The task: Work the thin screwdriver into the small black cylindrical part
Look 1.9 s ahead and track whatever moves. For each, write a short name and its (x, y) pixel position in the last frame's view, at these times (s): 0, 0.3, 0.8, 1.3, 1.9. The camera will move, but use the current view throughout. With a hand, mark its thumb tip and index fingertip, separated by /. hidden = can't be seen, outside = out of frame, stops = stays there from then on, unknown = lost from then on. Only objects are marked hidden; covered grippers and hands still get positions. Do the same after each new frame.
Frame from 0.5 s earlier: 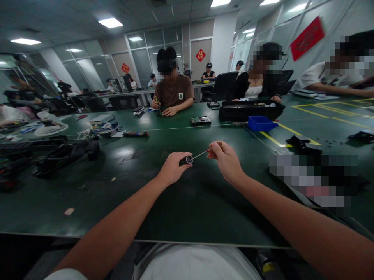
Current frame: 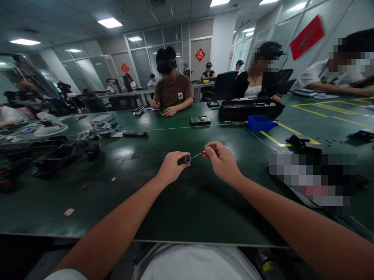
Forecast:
small black cylindrical part: (184, 159) (183, 159) (184, 160) (183, 161) (179, 153)
small round metal end cap: (188, 159) (187, 158) (188, 159) (189, 162) (193, 164)
left hand: (189, 164)/(191, 155) (188, 164)/(190, 154) (189, 164)/(190, 155) (188, 166)/(189, 157) (183, 154)/(182, 147)

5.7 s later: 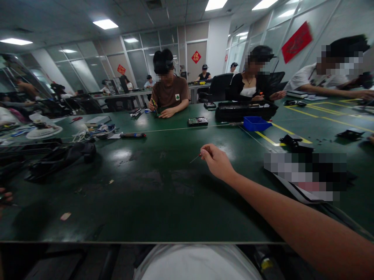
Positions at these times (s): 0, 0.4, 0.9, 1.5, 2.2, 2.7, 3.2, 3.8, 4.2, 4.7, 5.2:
small black cylindrical part: hidden hidden hidden (50, 166) (168, 152) (180, 159) stops
right hand: (202, 150)/(201, 152) (202, 151)/(200, 152) (202, 151)/(200, 153) (202, 150)/(200, 152) (199, 154)/(198, 156) (208, 146)/(206, 144) (203, 149)/(202, 149) (202, 152)/(200, 151) (205, 151)/(203, 148) (211, 143)/(208, 147) (205, 149)/(203, 150)

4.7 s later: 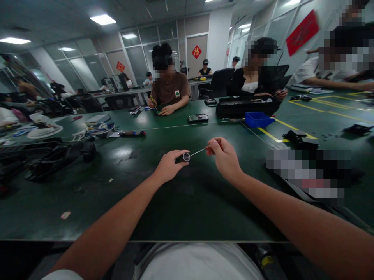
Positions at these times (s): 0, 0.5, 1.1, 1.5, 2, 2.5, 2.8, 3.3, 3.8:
left hand: (187, 163)/(190, 152) (186, 162)/(189, 152) (186, 162)/(188, 151) (185, 162)/(188, 151) (185, 162)/(189, 151) (186, 163)/(188, 152) (185, 163)/(187, 153) (184, 163)/(188, 153) (184, 155)/(182, 152)
right hand: (211, 140)/(208, 145) (204, 147)/(202, 148) (204, 146)/(202, 147) (206, 145)/(204, 147) (203, 146)/(201, 148) (208, 143)/(206, 145) (204, 146)/(202, 148) stops

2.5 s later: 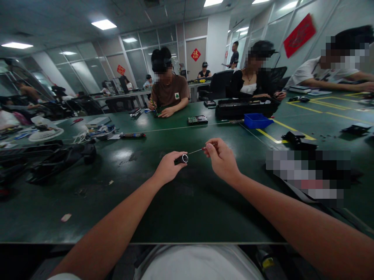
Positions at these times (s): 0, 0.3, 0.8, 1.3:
left hand: (185, 164)/(188, 153) (185, 165)/(187, 154) (184, 165)/(187, 155) (183, 156)/(182, 153)

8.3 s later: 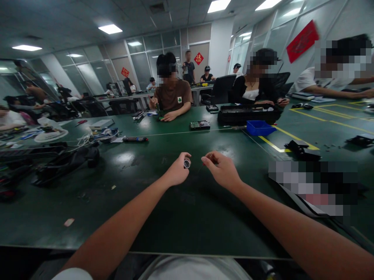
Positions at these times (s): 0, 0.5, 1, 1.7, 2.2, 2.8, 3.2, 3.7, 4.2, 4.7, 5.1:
right hand: (203, 157)/(205, 162) (207, 154)/(207, 157) (209, 152)/(210, 158) (208, 153)/(206, 155) (208, 154)/(205, 159) (209, 154)/(206, 153) (213, 148)/(211, 154) (208, 154)/(205, 156) (205, 154)/(206, 160) (207, 155)/(204, 159) (208, 156)/(204, 159)

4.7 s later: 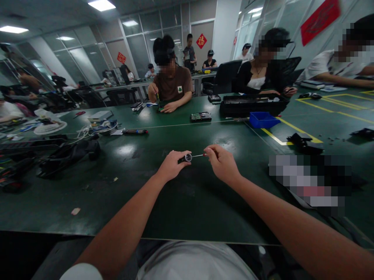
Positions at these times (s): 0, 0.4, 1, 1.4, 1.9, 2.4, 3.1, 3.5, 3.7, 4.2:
right hand: (207, 149)/(204, 153) (208, 150)/(205, 152) (214, 143)/(213, 148) (212, 146)/(209, 148) (203, 151)/(211, 160) (203, 152)/(203, 154) (208, 150)/(203, 150) (212, 143)/(211, 148) (212, 143)/(211, 147) (206, 149)/(207, 152)

